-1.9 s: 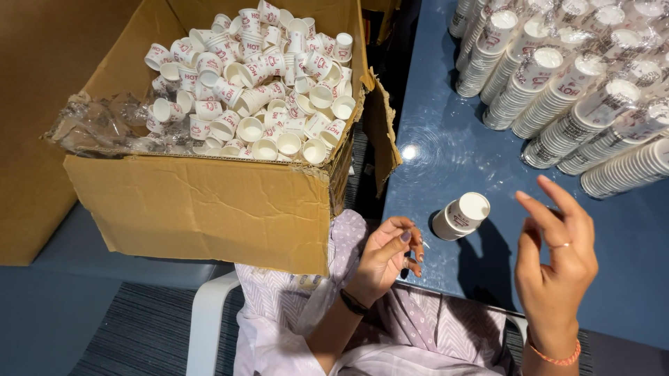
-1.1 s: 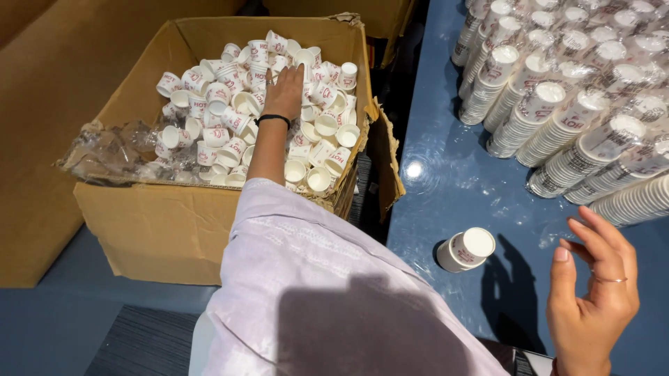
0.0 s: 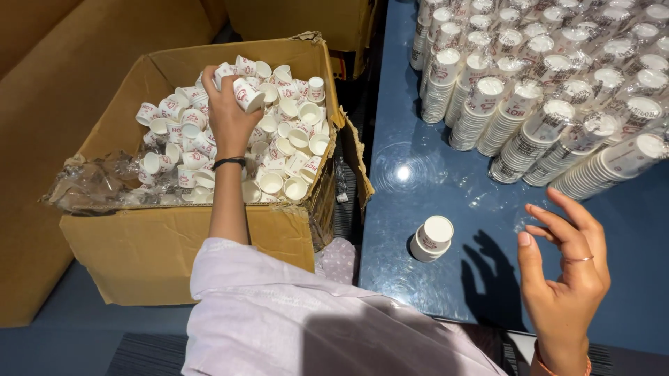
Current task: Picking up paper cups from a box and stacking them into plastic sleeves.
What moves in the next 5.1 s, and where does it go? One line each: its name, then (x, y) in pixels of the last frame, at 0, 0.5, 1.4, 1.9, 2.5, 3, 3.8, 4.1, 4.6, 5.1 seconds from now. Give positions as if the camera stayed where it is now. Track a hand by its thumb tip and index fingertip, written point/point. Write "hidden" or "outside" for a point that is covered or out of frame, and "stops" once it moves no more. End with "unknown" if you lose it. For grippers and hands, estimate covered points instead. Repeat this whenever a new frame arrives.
handful of white paper cups: (238, 88) (302, 164) (390, 277) (414, 257) (414, 265) (509, 256) (505, 250) (508, 250) (515, 242) (433, 244)
white paper cup with red print: hidden hidden (359, 284) (384, 274) (393, 281) (437, 276) (389, 224) (433, 227) hidden hidden
left hand: (262, 109)/(239, 81) (320, 186)/(291, 143) (395, 312)/(384, 255) (417, 297)/(401, 247) (423, 318)/(424, 249) (465, 310)/(459, 245) (385, 222)/(374, 184) (452, 236)/(410, 194) (471, 270)/(450, 241) (420, 272)/(422, 261)
right hand: (525, 230)/(538, 210) (503, 249)/(510, 233) (415, 315)/(419, 278) (438, 289)/(443, 251) (442, 302)/(436, 260) (498, 274)/(509, 235) (491, 265)/(505, 226) (493, 266)/(507, 225) (503, 261)/(518, 223) (480, 253)/(503, 214)

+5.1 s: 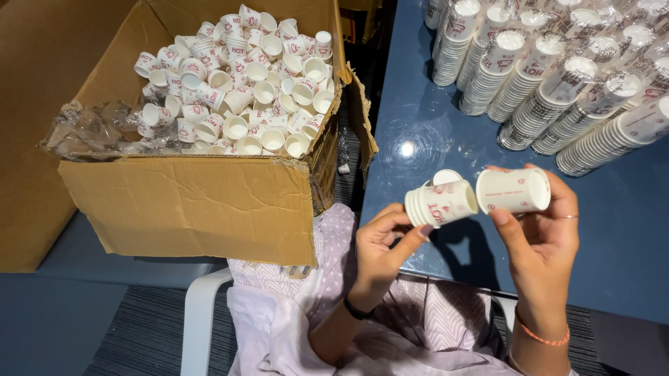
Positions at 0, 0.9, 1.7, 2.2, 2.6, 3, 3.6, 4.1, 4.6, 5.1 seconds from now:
handful of white paper cups: (441, 204) (409, 206) (405, 207) (409, 210) (393, 209) (413, 220) hidden hidden hidden hidden
left hand: (426, 231)/(429, 220) (390, 223)/(397, 221) (390, 223)/(392, 224) (393, 225)/(389, 228) (383, 223)/(378, 231) (397, 234)/(398, 235) (383, 219)/(398, 224) (288, 118)/(269, 101) (242, 104)/(229, 95) (255, 88)/(247, 74)
right hand: (488, 212)/(516, 173) (470, 215)/(514, 193) (465, 215)/(500, 199) (450, 211)/(465, 186) (461, 204)/(491, 186) (426, 248)/(450, 204) (465, 193)/(468, 172) (505, 189)/(505, 182) (504, 194)/(509, 185) (519, 198)/(525, 190)

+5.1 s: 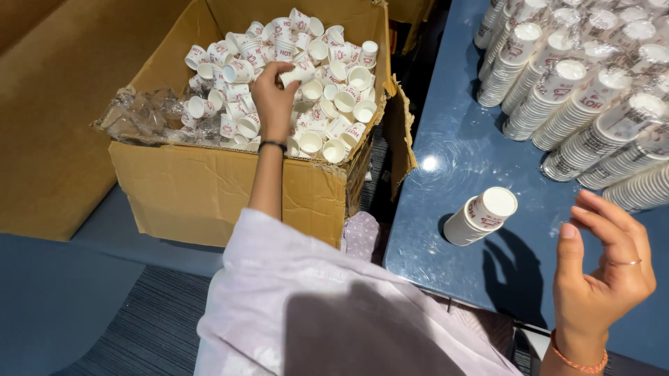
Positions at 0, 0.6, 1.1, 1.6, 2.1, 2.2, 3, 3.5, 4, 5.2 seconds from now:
bunch of nested paper cups: (296, 74) (425, 229) (438, 248) (444, 256) (439, 252) (447, 262) (441, 254) (435, 247) (414, 233) (433, 250)
left hand: (298, 86)/(292, 72) (410, 249)/(401, 236) (416, 256)/(414, 246) (418, 257)/(421, 248) (420, 258)/(414, 243) (425, 266)/(419, 254) (414, 255)/(416, 244) (412, 253)/(405, 250) (394, 241)/(389, 239) (409, 252)/(399, 250)
right hand: (567, 224)/(575, 216) (498, 244)/(542, 225) (511, 221)/(520, 201) (488, 253)/(501, 228) (510, 225)/(533, 214) (508, 219)/(519, 203) (469, 267)/(498, 224) (503, 220)/(528, 210) (510, 211)/(522, 194) (440, 273)/(467, 234)

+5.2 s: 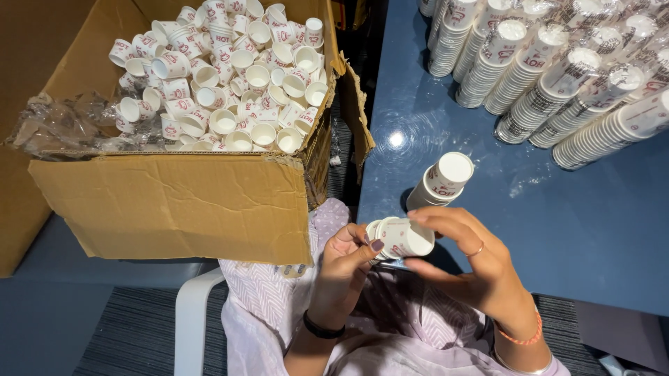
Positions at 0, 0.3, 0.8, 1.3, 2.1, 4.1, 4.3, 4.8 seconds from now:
bunch of nested paper cups: (400, 238) (388, 228) (334, 208) (342, 211) (280, 140) hidden hidden hidden
clear plastic sleeve: hidden hidden hidden hidden hidden (239, 32) (446, 70) (560, 282)
left hand: (377, 243)/(368, 241) (374, 240)/(365, 240) (323, 228)/(313, 228) (330, 228)/(322, 231) (279, 169)/(271, 167) (178, 33)/(173, 18) (318, 123)/(321, 83) (456, 205)/(465, 196)
right hand: (408, 262)/(430, 219) (447, 233)/(474, 222) (479, 196)/(473, 170) (461, 192)/(466, 169) (525, 200)/(514, 196) unknown

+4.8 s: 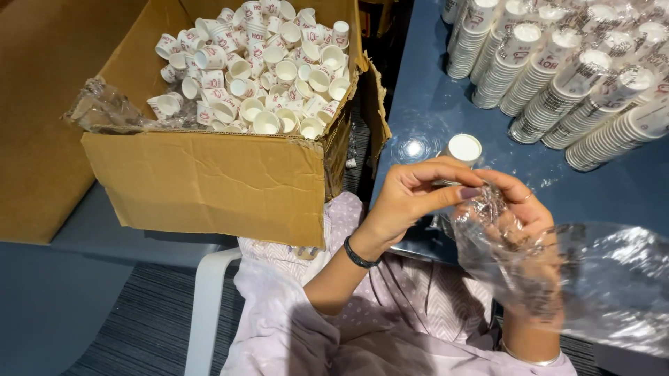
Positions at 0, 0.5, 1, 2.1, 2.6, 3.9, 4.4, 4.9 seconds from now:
stack of white paper cups: (458, 159) (458, 159) (458, 159) (455, 176) (451, 165) (425, 166) (427, 159) (421, 161)
clear plastic sleeve: hidden (550, 127) (470, 118) (471, 157) (457, 160) (434, 168) (432, 160) (423, 161)
left hand: (462, 194)/(471, 185) (455, 160)/(464, 147) (435, 155)/(441, 140) (445, 190)/(438, 144) (438, 211)/(428, 170) (430, 212)/(423, 212) (421, 202)/(420, 192) (410, 194)/(408, 181)
right hand: (496, 210)/(484, 175) (525, 173)/(525, 167) (494, 163)/(484, 150) (459, 206)/(490, 153) (436, 215)/(450, 176) (440, 209)/(444, 184) (438, 200)/(444, 199) (431, 206)/(438, 197)

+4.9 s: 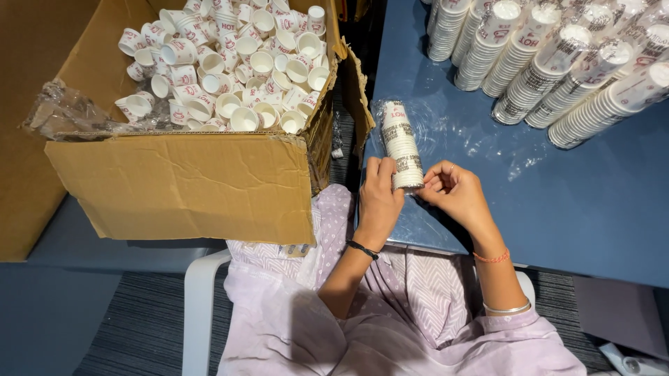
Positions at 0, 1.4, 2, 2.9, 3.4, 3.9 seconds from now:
stack of white paper cups: (400, 146) (594, 106) (496, 125) stops
clear plastic sleeve: (400, 146) (597, 104) (496, 125) stops
few white paper cups: hidden hidden hidden hidden (241, 102) (373, 172)
left hand: (396, 182)/(393, 169) (437, 202)/(430, 168) (437, 203)/(436, 182) (275, 146)/(261, 119) (254, 100)/(250, 97) (361, 146)/(374, 137)
right hand: (418, 192)/(425, 183) (529, 147)/(588, 139) (478, 181)/(498, 190) (454, 197)/(470, 215) (453, 195)/(468, 212) (436, 191)/(441, 176)

